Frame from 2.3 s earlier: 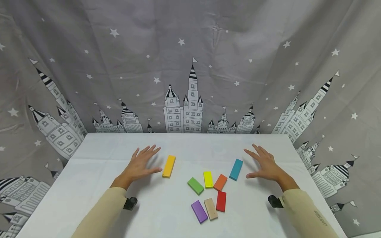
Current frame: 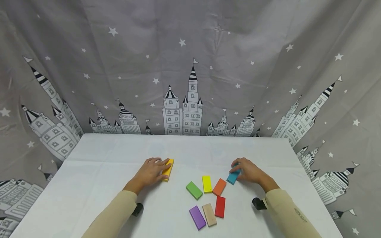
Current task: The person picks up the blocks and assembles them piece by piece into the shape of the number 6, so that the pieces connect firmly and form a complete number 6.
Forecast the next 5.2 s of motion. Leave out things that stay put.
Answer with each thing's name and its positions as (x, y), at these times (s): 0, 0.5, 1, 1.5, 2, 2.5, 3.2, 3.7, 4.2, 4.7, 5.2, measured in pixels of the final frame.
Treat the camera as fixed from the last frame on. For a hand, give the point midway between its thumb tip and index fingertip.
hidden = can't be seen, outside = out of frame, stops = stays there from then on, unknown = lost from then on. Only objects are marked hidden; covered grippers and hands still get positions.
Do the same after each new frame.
teal blue block: (234, 175) (228, 170) (220, 165) (211, 160) (202, 160) (191, 162) (182, 160) (177, 155) (175, 154) stops
right hand: (225, 176) (221, 171) (213, 166) (204, 161) (194, 160) (184, 162) (175, 160) (171, 155) (168, 155) stops

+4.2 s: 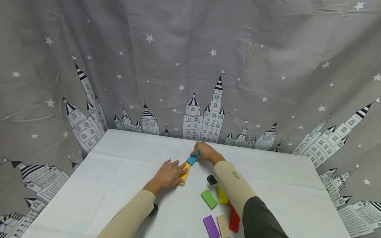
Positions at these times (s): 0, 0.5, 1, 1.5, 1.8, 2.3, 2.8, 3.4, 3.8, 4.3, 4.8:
right hand: (187, 158) (185, 158) (186, 157) (186, 157) (186, 157) (195, 158) (203, 167) (211, 182) (215, 191) (214, 193) (213, 194)

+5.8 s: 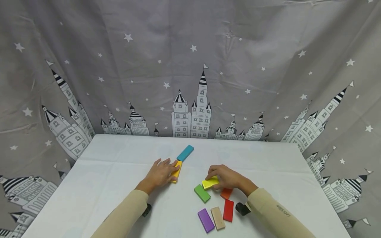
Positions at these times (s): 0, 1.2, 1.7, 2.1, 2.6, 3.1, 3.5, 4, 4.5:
bright yellow block: (211, 182) (193, 184) (183, 188) stops
right hand: (201, 184) (183, 184) (174, 187) stops

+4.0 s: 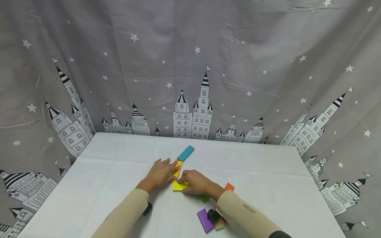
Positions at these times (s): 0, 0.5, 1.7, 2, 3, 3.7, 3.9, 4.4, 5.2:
green block: (205, 198) (205, 198) (201, 192) (201, 190) (197, 187) stops
right hand: (172, 186) (173, 186) (190, 193) (190, 190) (186, 189) (190, 188) (197, 188) (215, 189) (215, 193)

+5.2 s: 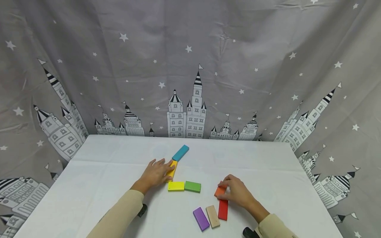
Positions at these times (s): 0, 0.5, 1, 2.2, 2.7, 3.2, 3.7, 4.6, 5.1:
coral orange block: (221, 190) (214, 191) (207, 194) (205, 196) (205, 196) (205, 196) (206, 196) (205, 193) (205, 193)
right hand: (210, 192) (204, 194) (198, 198) (195, 200) (195, 201) (195, 201) (196, 201) (193, 220) (189, 222)

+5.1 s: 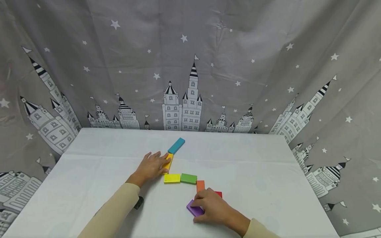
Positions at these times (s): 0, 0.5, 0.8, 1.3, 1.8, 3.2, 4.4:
right hand: (185, 214) (179, 212) (179, 210) (181, 207) (181, 207) (198, 207) (201, 209)

